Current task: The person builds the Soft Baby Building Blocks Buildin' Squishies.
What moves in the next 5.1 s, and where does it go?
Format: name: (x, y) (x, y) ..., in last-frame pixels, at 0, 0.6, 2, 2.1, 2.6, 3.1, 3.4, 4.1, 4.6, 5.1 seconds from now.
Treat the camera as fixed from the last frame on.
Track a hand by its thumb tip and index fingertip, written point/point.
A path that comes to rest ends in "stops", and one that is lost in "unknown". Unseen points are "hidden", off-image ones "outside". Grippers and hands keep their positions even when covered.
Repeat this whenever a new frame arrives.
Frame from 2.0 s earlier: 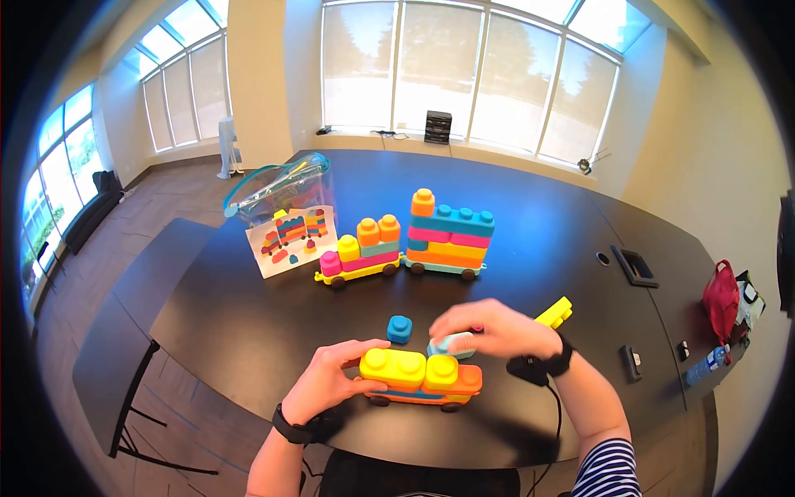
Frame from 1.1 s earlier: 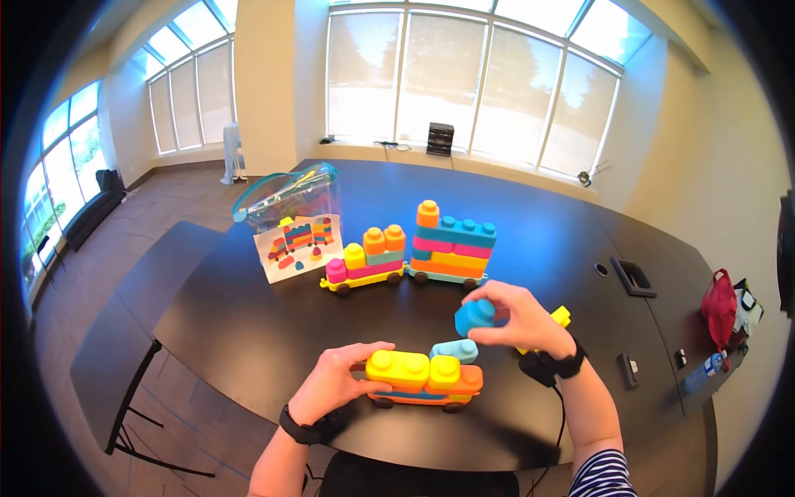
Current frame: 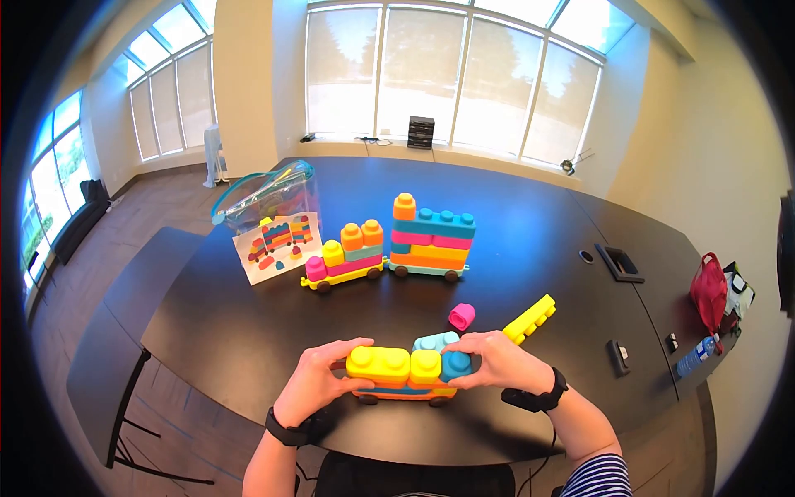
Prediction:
long yellow four-stud block: (529, 321) (527, 322) (394, 355) (393, 356) (395, 361) (395, 363) (399, 367) (410, 370) stops
light blue two-stud block: (436, 342) (436, 342) hidden hidden hidden hidden hidden (445, 344) (485, 327) (444, 323)
orange toy wagon with stacked blocks: (405, 378) (404, 377) (402, 387) (402, 388) (403, 389) (402, 391) (403, 390) (366, 385) (401, 386) (413, 388)
right hand: (450, 386)/(444, 356) (528, 327)/(513, 306) (409, 365)/(384, 325) (409, 366)/(383, 327) (416, 371)/(380, 337) (409, 367)/(378, 334) (410, 360)/(381, 331) (447, 364)/(430, 329) (485, 337)/(491, 319) (450, 347)/(444, 294)

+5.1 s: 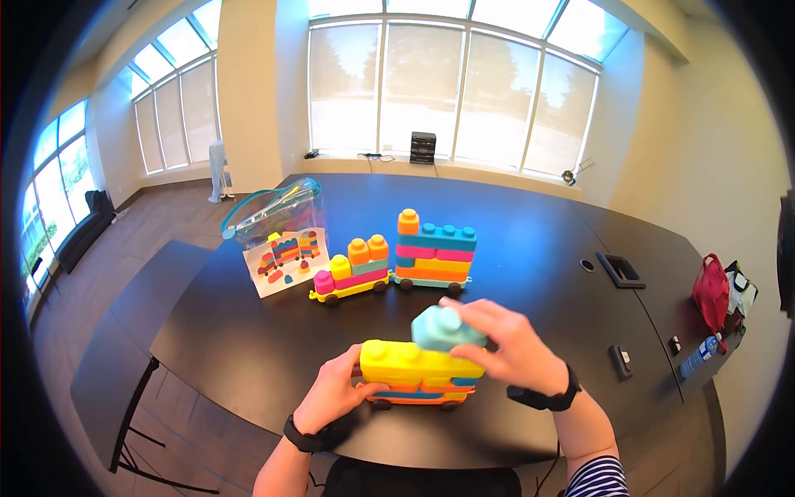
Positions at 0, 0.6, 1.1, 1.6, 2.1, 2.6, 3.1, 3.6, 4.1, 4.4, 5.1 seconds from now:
small dark blue block: (463, 381) (463, 381) (463, 381) (463, 381) (463, 381) (463, 381) (463, 381) (484, 380) (554, 319) (557, 298) (542, 289)
long yellow four-stud block: (421, 364) (421, 364) (421, 364) (421, 364) (421, 364) (421, 364) (421, 364) (451, 373) (533, 299) (539, 275) (522, 266)
light blue two-stud block: (447, 329) (426, 350) (423, 349) (425, 350) (425, 350) (425, 350) (425, 350) (446, 346) (534, 283) (538, 260) (523, 252)
small pink block: (462, 321) (462, 321) (462, 321) (500, 324) (495, 314) (478, 342) (476, 351) (497, 349) (566, 293) (567, 273) (552, 264)
orange toy wagon with stacked blocks: (419, 393) (413, 392) (412, 392) (418, 392) (417, 393) (417, 393) (416, 394) (435, 390) (516, 321) (523, 298) (511, 290)
left hand: (387, 386)/(379, 352) (388, 386)/(380, 350) (387, 385)/(378, 350) (386, 386)/(378, 352) (386, 386)/(378, 351) (386, 386)/(377, 352) (385, 385)/(377, 352) (407, 383)/(393, 353) (464, 275)/(464, 234) (459, 256)/(457, 219) (454, 256)/(452, 231)
right hand: (453, 351)/(446, 301) (425, 366)/(421, 327) (422, 365)/(417, 327) (497, 305)/(511, 298) (480, 321)/(495, 303) (460, 360)/(473, 323) (458, 372)/(473, 333) (469, 393)/(470, 355) (541, 329)/(545, 306) (546, 307)/(550, 289) (532, 296)/(539, 282)

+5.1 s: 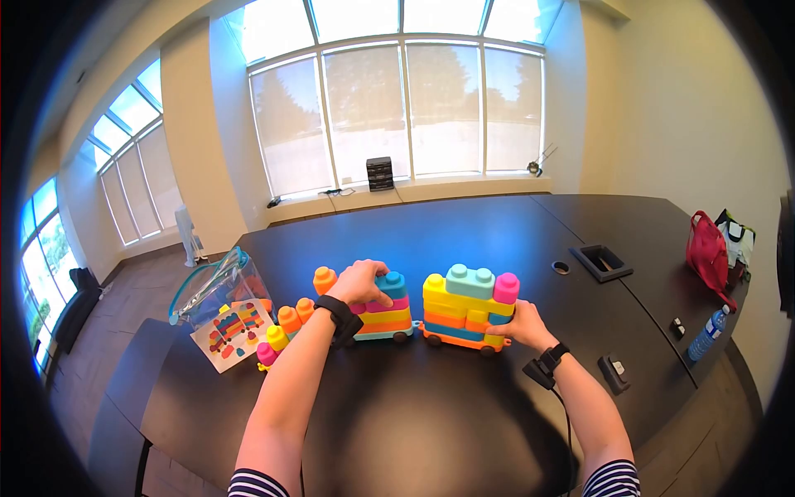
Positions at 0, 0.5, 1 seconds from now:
left hand: (389, 305)/(384, 276) (391, 306)/(389, 276) (367, 309)/(360, 280)
right hand: (488, 331)/(495, 311) (485, 330)/(491, 309) (501, 333)/(512, 313)

